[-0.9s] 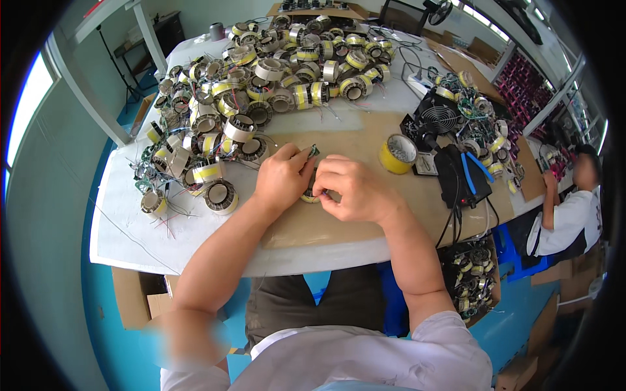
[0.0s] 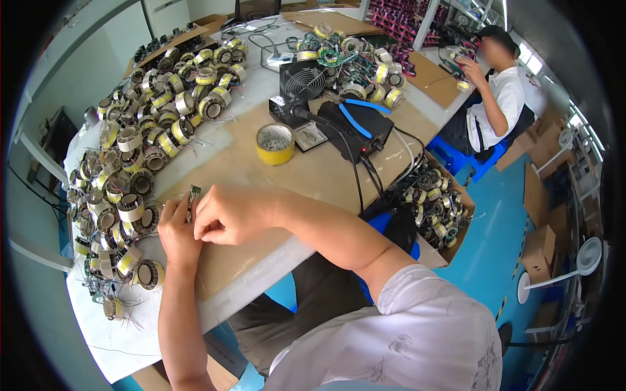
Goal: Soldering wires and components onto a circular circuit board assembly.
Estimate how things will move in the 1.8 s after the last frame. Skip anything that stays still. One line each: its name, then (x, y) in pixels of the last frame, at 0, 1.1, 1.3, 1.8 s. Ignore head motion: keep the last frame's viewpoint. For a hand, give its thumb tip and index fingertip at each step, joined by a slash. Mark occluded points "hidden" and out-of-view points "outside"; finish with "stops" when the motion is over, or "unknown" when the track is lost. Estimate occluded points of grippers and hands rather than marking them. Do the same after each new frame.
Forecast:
small green circuit board with wires: (194, 195) (175, 181) (182, 183) (189, 179)
left hand: (196, 205)/(190, 193) (181, 194)/(174, 185) (179, 192)/(167, 179) (181, 197)/(177, 185)
right hand: (209, 238)/(204, 237) (205, 195)/(203, 195) (198, 197)/(196, 194) (193, 198)/(192, 194)

